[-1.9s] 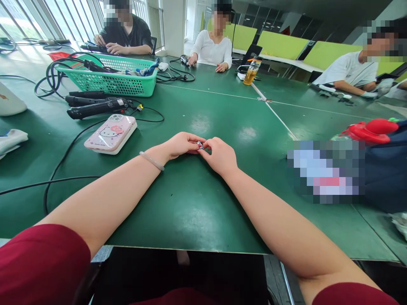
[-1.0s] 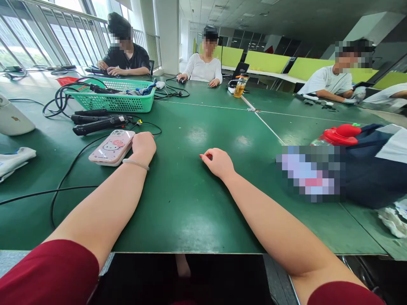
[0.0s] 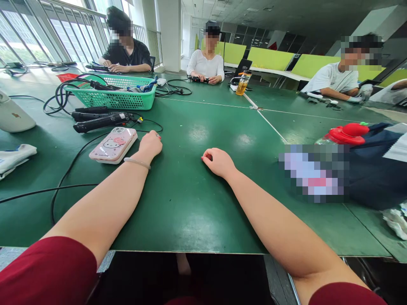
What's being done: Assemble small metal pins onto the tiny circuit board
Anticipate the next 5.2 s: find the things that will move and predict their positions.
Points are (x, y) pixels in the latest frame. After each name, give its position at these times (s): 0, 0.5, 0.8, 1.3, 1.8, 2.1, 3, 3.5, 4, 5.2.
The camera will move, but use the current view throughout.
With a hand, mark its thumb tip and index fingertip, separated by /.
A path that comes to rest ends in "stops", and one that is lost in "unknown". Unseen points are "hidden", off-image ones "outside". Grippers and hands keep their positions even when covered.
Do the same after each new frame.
tiny circuit board: hidden (198, 152) (193, 145) (195, 148) (200, 151) (200, 151) (201, 149) (201, 147) (193, 144) (191, 146)
left hand: (158, 139)/(158, 137) (200, 148)/(202, 150) (197, 143)/(199, 144) (196, 148)/(199, 146) (201, 158)/(204, 149) (202, 157)/(204, 148) (201, 153)/(205, 147) (202, 152)/(203, 147) (195, 149)/(194, 145) (197, 151)/(197, 147)
right hand: (203, 158)/(205, 161) (201, 159)/(203, 158) (201, 159)/(200, 160) (205, 155)/(204, 156) (204, 151)/(206, 156) (204, 151)/(206, 155) (205, 148)/(205, 154) (203, 149)/(207, 156) (206, 159)/(206, 162) (208, 158)/(206, 161)

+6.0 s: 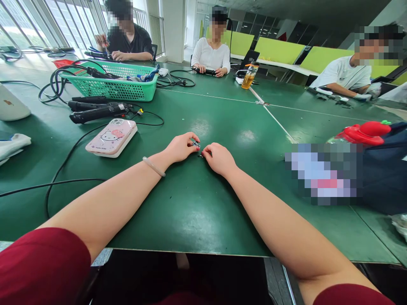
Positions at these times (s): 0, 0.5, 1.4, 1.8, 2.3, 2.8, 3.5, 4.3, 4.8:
left hand: (199, 149)/(198, 144) (198, 149)/(198, 144) (204, 154)/(203, 147) (205, 155)/(204, 148) (205, 156)/(203, 148) (199, 147)/(196, 141) (203, 152)/(198, 146) (204, 150)/(200, 144) (200, 152)/(199, 144)
right hand: (204, 152)/(204, 156) (204, 155)/(203, 158) (205, 148)/(204, 150) (205, 150)/(205, 151) (205, 151)/(205, 151) (204, 153)/(202, 151) (206, 147)/(204, 149) (208, 146)/(203, 146) (207, 158)/(206, 161)

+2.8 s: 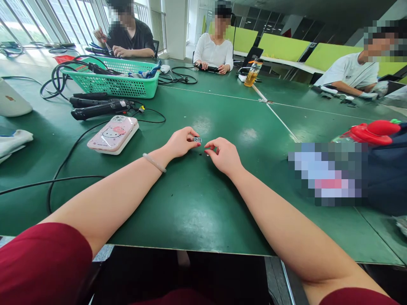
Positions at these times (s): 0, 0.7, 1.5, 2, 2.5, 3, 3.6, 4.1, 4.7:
tiny circuit board: (197, 139) (200, 144) (201, 141) (200, 143) (200, 145) (202, 150) (204, 146) (202, 144) hidden
left hand: (200, 145)/(197, 139) (205, 150)/(199, 144) (206, 148)/(202, 141) (202, 150)/(201, 142) (202, 152)/(201, 144) (205, 157)/(202, 149) (206, 153)/(204, 145) (208, 150)/(210, 145) (155, 128)/(156, 125)
right hand: (205, 151)/(204, 149) (208, 144)/(206, 146) (210, 144)/(205, 144) (209, 156)/(208, 159) (211, 154)/(211, 156) (207, 150)/(206, 152) (207, 150)/(207, 147) (202, 150)/(207, 153) (206, 147)/(213, 154)

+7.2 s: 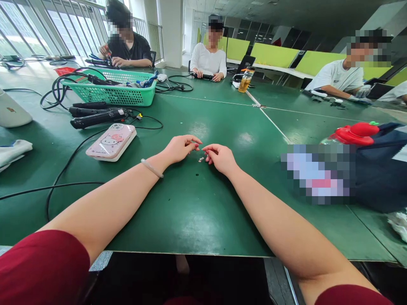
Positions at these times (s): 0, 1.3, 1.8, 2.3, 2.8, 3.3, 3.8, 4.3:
tiny circuit board: (195, 146) (203, 150) (194, 145) (195, 147) (195, 148) (194, 148) (195, 151) (195, 153)
left hand: (197, 145)/(201, 144) (204, 155)/(209, 144) (196, 149)/(200, 146) (197, 152)/(199, 147) (195, 152)/(198, 147) (196, 152)/(198, 147) (196, 155)/(197, 150) (198, 159)/(197, 153)
right hand: (207, 151)/(202, 151) (204, 149)/(203, 151) (203, 160)/(201, 160) (206, 155)/(204, 158) (205, 159)/(204, 160) (200, 160)/(200, 162) (200, 158)/(202, 160) (201, 155)/(202, 158)

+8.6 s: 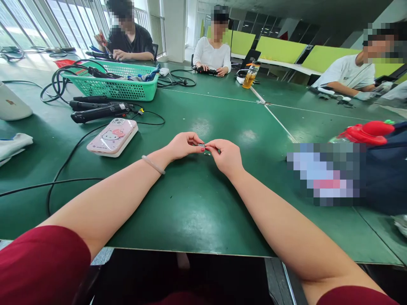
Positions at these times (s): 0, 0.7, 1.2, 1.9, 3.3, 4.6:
right hand: (208, 146)/(204, 148) (209, 147)/(203, 147) (208, 147)/(202, 147) (209, 147)/(203, 145) (208, 154)/(206, 158) (212, 155)/(210, 155)

